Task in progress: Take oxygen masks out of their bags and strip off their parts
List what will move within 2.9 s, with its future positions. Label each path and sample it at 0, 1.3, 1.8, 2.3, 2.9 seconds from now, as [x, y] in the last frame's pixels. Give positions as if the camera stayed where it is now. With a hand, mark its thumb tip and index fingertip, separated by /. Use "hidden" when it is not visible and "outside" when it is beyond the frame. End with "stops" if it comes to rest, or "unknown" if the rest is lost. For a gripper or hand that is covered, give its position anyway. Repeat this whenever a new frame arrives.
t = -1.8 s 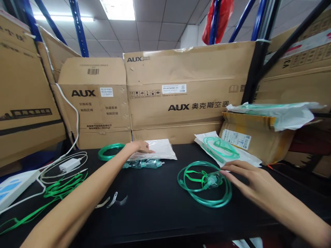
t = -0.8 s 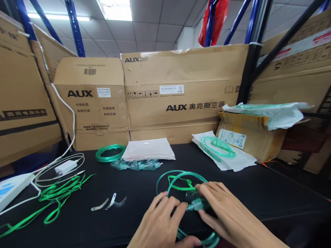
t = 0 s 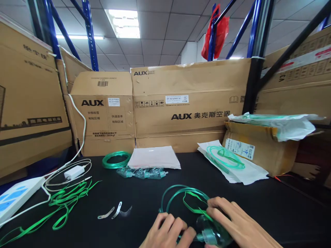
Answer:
clear green oxygen mask: hidden hidden hidden [214, 199] [188, 215]
coiled green oxygen tubing: [182, 207] hidden [137, 152] [120, 157] [114, 158]
green elastic strap: hidden hidden hidden [203, 185] [178, 208]

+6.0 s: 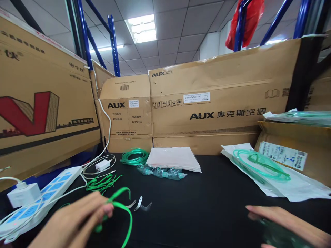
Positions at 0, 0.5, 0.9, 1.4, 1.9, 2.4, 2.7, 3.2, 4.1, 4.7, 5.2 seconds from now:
clear green oxygen mask: hidden [208, 216] [198, 223] [194, 223] [193, 221] [198, 233] [201, 231] [202, 230] [206, 229] [198, 225] [193, 225]
green elastic strap: hidden [106, 182] [101, 187] hidden hidden hidden hidden hidden hidden hidden hidden
metal nose clip: hidden hidden [195, 210] [192, 219] [188, 225] [189, 232] [193, 227] [191, 222] [196, 228] [188, 220] [183, 222]

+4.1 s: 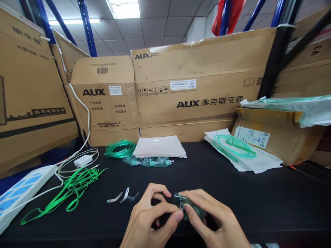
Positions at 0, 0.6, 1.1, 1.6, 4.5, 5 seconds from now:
clear green oxygen mask: [190, 206] [183, 204] [179, 204] [193, 187] [171, 162] hidden
metal nose clip: [182, 207] [175, 201] [170, 204] [175, 204] [129, 188] [129, 188]
white and clear packaging bag: [242, 151] [242, 151] [242, 151] [242, 151] [235, 150] [210, 150]
left hand: [175, 211]/[181, 215] [171, 203]/[170, 208] [172, 207]/[172, 208] [174, 218]/[180, 204] unknown
right hand: [184, 205]/[174, 196] [182, 206]/[175, 191] [181, 210]/[173, 196] [193, 194]/[188, 179] [238, 146]/[237, 143] unknown

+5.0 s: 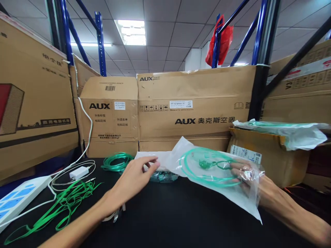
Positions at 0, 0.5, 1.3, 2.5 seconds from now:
white and clear packaging bag: [205, 168] [178, 168] [159, 160] [158, 161]
left hand: [159, 163]/[160, 162] [158, 151]/[155, 153] [154, 158]/[156, 153] [187, 244]/[188, 228]

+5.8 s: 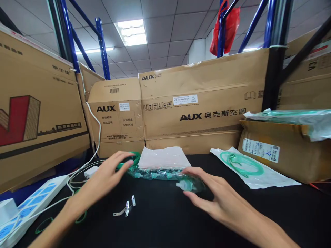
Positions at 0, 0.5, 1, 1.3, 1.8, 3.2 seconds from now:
clear green oxygen mask: [192, 184] [189, 214] [199, 217] [200, 219] [197, 228] [189, 224]
green elastic strap: hidden [166, 219] [178, 223] [179, 223] [176, 224] [166, 211]
left hand: [133, 162]/[136, 157] [178, 219]/[182, 212] [178, 234]/[183, 220] [173, 219]/[178, 220] [157, 207]/[164, 210] [177, 233]/[183, 228]
right hand: [188, 189]/[180, 171] [193, 223]/[184, 207] [197, 220]/[197, 213] [197, 223]/[198, 216] [208, 237]/[193, 218] [193, 235]/[189, 229]

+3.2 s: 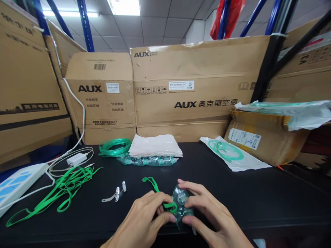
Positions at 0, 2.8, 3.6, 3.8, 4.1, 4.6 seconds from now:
clear green oxygen mask: [182, 205] [180, 196] [179, 195] [178, 197] [177, 198] [176, 202]
green elastic strap: [159, 194] [83, 171] [69, 181] hidden hidden hidden
metal nose clip: hidden [177, 197] [172, 197] [170, 201] [170, 202] [170, 203]
left hand: [169, 213]/[175, 208] [96, 164]/[96, 159] [171, 196]/[173, 215] [170, 199]/[177, 200] [169, 203]/[174, 193] [172, 207]/[175, 198]
right hand: [186, 215]/[182, 210] [179, 207]/[173, 187] [177, 198]/[170, 179] [177, 201]/[170, 181] [176, 204]/[169, 183] [173, 207]/[167, 184]

